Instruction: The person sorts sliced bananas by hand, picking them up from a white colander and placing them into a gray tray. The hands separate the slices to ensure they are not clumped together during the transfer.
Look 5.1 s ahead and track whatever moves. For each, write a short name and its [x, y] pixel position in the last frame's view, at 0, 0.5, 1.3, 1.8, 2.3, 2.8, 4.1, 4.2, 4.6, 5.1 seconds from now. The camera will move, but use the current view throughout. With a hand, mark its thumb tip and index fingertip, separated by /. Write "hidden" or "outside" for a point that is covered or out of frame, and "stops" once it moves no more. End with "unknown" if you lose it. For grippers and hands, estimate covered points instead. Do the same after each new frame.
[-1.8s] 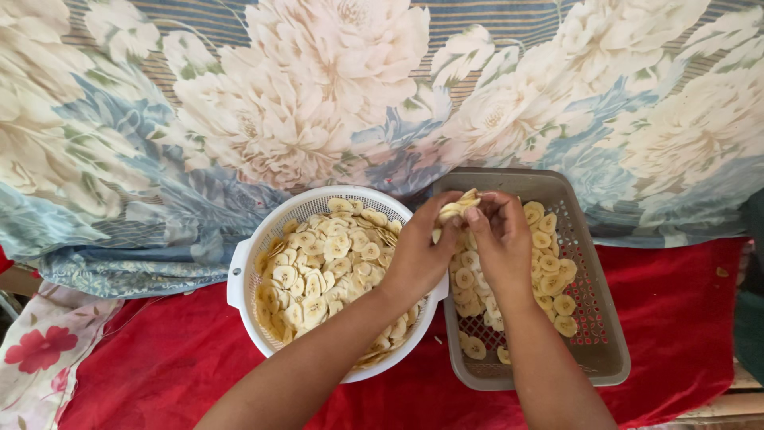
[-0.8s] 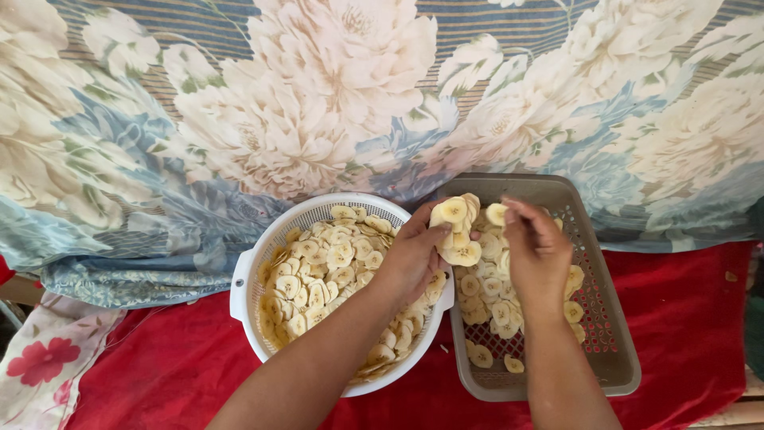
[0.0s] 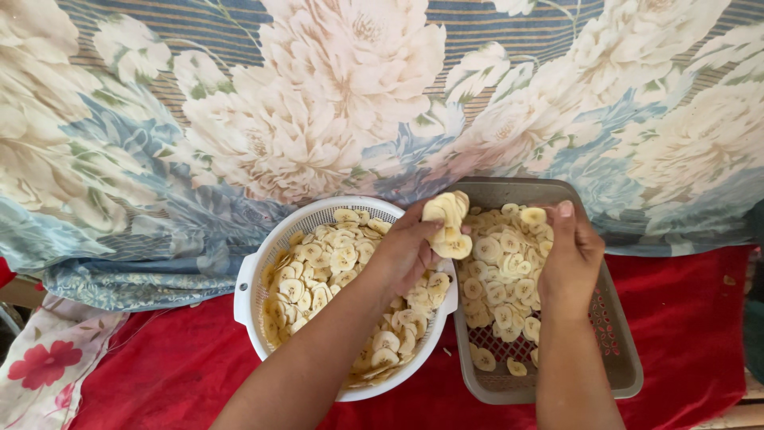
left hand: [439, 219]/[448, 202] [443, 224]/[439, 190] [426, 208]/[449, 194] [441, 225]/[458, 199] [442, 220]/[462, 198] [440, 217]/[455, 196] [448, 230]/[455, 207] [448, 232]/[456, 210] [453, 238]/[459, 211] [451, 241]/[461, 212]
right hand: [559, 210]/[546, 207] [467, 239]/[474, 221] [448, 248]/[447, 226] [466, 229]/[466, 213] [470, 230]/[469, 218] [484, 228]/[489, 212] [465, 241]/[463, 218] [458, 243]/[457, 218] [461, 241]/[465, 217] [470, 235]/[466, 214]

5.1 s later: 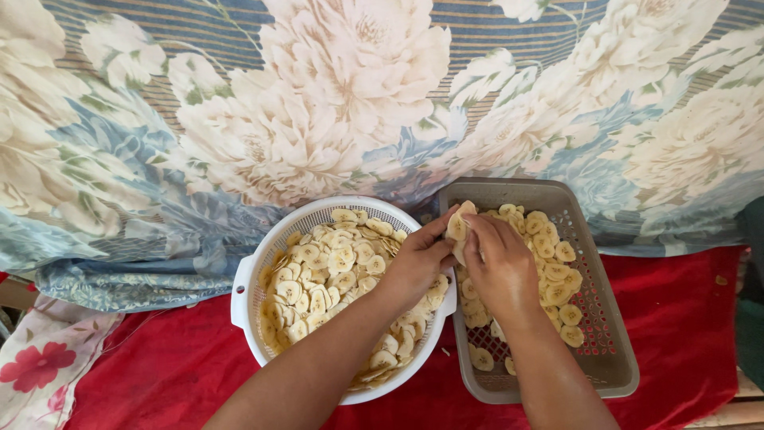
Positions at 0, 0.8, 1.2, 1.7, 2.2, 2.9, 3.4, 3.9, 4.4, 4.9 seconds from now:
clump of banana slices: [460, 225] [461, 227] [458, 227] [467, 221] [454, 229] [445, 219] [446, 223] [442, 215] stops
left hand: [452, 241]/[461, 211] [450, 231]/[460, 207] [459, 241]/[457, 203] [458, 249]/[469, 212] [456, 240]/[454, 205] [443, 252]/[439, 205] [446, 250]/[440, 202] [435, 232]/[442, 189] [435, 239]/[443, 194] [427, 226]/[439, 198]
right hand: [472, 235]/[468, 214] [467, 234]/[466, 216] [515, 214]/[517, 203] [463, 234]/[478, 213] [498, 227]/[504, 212] [454, 251]/[450, 225] [463, 243]/[457, 224] [467, 247]/[467, 225] [509, 218]/[505, 207] [441, 251]/[444, 227]

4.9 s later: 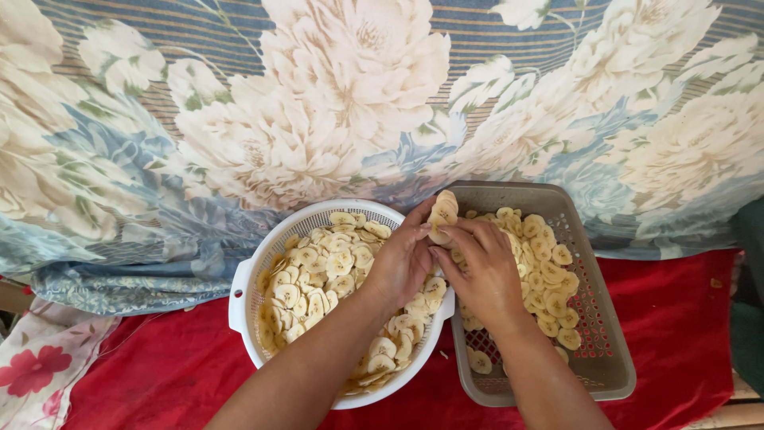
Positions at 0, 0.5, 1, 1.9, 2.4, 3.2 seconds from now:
clump of banana slices: [443, 215] [444, 217] [434, 215] [455, 219] [459, 218] [453, 223]
left hand: [427, 227]/[439, 199] [434, 228]/[444, 197] [422, 220]/[432, 198] [447, 250]/[451, 205] [448, 247]/[453, 209] [449, 244]/[448, 209]
right hand: [441, 252]/[444, 228] [457, 236]/[457, 222] [483, 235]/[483, 218] [449, 241]/[465, 223] [451, 237]/[470, 219] [506, 225]/[506, 210]

